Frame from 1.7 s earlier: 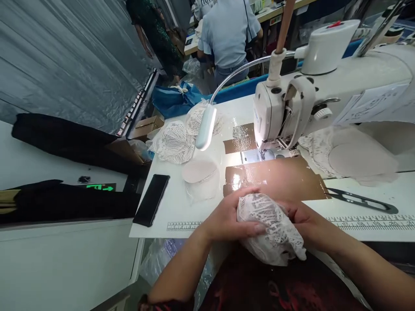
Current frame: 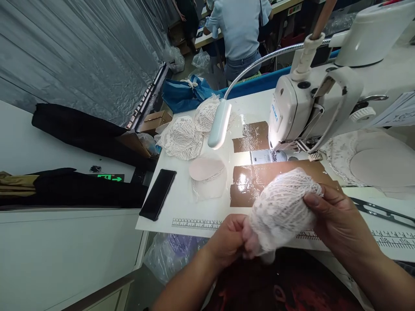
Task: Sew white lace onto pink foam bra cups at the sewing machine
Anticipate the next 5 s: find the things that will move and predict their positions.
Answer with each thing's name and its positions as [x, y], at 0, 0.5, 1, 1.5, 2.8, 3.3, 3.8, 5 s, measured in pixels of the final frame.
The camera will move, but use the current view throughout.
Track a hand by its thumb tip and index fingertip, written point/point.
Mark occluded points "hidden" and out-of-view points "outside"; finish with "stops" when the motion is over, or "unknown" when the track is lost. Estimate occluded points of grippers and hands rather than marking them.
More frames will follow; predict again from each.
pink foam bra cup with white lace: [283, 212] [273, 229] [274, 226] [275, 219] [258, 172] [256, 164] [255, 160] [263, 190]
left hand: [261, 237]/[248, 240] [273, 238]/[269, 224] [271, 211]/[271, 217] [280, 196]/[270, 205] [274, 171]/[275, 166] [269, 165]/[272, 159] [259, 165]/[265, 156] [267, 175]/[271, 161]
right hand: [302, 192]/[294, 202] [273, 216]/[277, 228] [271, 205]/[275, 204] [278, 199]/[280, 201] [293, 171]/[274, 166] [296, 175]/[274, 166] [293, 175]/[275, 170] [291, 171]/[276, 167]

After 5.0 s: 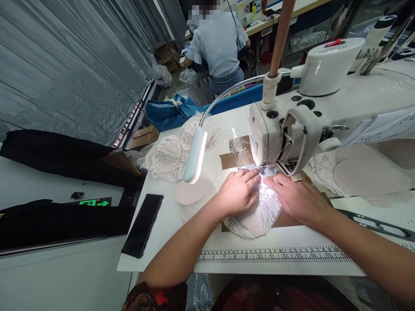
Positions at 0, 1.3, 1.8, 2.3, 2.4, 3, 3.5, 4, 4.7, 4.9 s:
pink foam bra cup with white lace: [255, 210] [247, 198] [247, 198] [248, 199] [248, 199] [239, 176] [237, 172] [239, 173] [250, 201] [250, 202]
left hand: [257, 193]/[260, 177] [263, 207]/[273, 202] [261, 206]/[271, 200] [258, 205]/[266, 193] [258, 204]/[266, 192] [252, 184]/[261, 177] [248, 182]/[260, 176] [246, 179]/[250, 172] [258, 194]/[263, 183] [258, 194]/[263, 183]
right hand: [281, 187]/[266, 182] [307, 210]/[276, 205] [293, 204]/[274, 200] [299, 207]/[275, 203] [298, 206]/[275, 204] [283, 188]/[265, 182] [279, 189]/[260, 180] [278, 188]/[261, 181] [282, 192]/[264, 183] [280, 191]/[264, 182]

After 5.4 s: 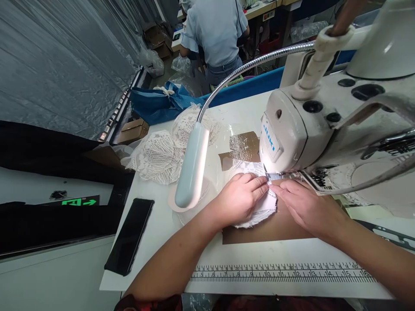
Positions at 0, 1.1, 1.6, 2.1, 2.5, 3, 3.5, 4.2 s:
pink foam bra cup with white lace: [253, 197] [244, 181] [246, 178] [245, 178] [246, 177] [245, 176] stops
left hand: [262, 200]/[270, 187] [268, 206]/[269, 191] [265, 204]/[268, 191] [262, 203]/[270, 192] [268, 202]/[270, 189] [267, 203]/[268, 194] [267, 200]/[267, 195] [267, 200]/[266, 191]
right hand: [287, 194]/[269, 186] [286, 192]/[267, 185] [286, 199]/[266, 193] [295, 198]/[272, 192] [292, 192]/[272, 186] [291, 198]/[270, 195] [287, 197]/[268, 191] [288, 196]/[267, 188]

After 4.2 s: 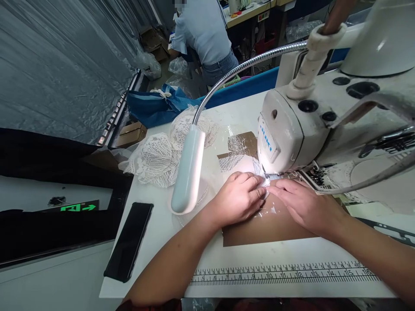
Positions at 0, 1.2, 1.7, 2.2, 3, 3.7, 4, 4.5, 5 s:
pink foam bra cup with white lace: [243, 175] [242, 167] [227, 167] stops
pink foam bra cup with white lace: [195, 205] [195, 205] [183, 200] [240, 222] [278, 255] [270, 226] [267, 223] [262, 220] [254, 210]
left hand: [266, 200]/[266, 191] [250, 177]/[251, 168] [227, 196]/[213, 177] [234, 254]/[239, 236] [277, 238]/[277, 222] [261, 194]/[265, 187] [253, 186]/[255, 183] [269, 199]/[267, 183] [261, 195]/[264, 186]

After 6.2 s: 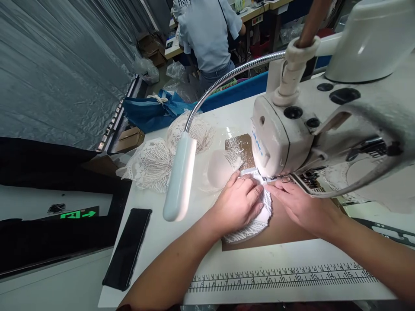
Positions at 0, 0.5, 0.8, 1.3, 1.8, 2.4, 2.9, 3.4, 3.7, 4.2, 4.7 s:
pink foam bra cup with white lace: [248, 209] [247, 206] [248, 201] [246, 193] [243, 189] [241, 186] stops
left hand: [264, 203]/[264, 189] [260, 200]/[268, 189] [260, 199]/[267, 188] [257, 194]/[263, 183] [262, 207]/[257, 194] [254, 195]/[247, 204] [259, 211]/[264, 192] [262, 208]/[263, 189] [260, 210]/[265, 200] [260, 212]/[266, 206] [260, 212]/[264, 207]
right hand: [285, 194]/[269, 187] [285, 190]/[270, 187] [283, 191]/[270, 187] [282, 193]/[266, 187] [284, 191]/[269, 187] [285, 197]/[263, 191] [294, 201]/[269, 196] [289, 197]/[266, 189] [292, 208]/[268, 206] [288, 209]/[271, 210] [292, 212]/[266, 210]

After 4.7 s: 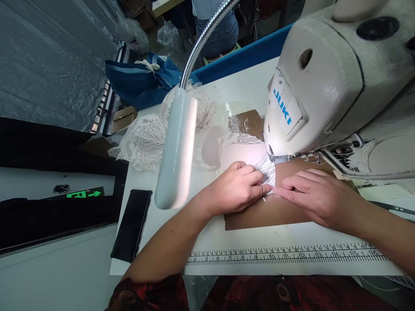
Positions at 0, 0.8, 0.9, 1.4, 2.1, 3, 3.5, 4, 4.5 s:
pink foam bra cup with white lace: [246, 164] [247, 164] [246, 164] [239, 158] [249, 178] [254, 172] [254, 174] [253, 176] [254, 181]
left hand: [266, 194]/[270, 189] [264, 181]/[270, 169] [264, 180]/[270, 167] [260, 175]/[270, 165] [266, 192]/[260, 172] [268, 180]/[264, 189] [273, 186]/[262, 189] [276, 191]/[273, 191] [275, 196]/[275, 174]
right hand: [300, 194]/[271, 191] [300, 192]/[277, 191] [302, 189]/[276, 187] [289, 176]/[276, 172] [304, 174]/[282, 166] [282, 181]/[278, 183] [282, 180]/[277, 185] [283, 189]/[281, 195] [289, 192]/[287, 196]

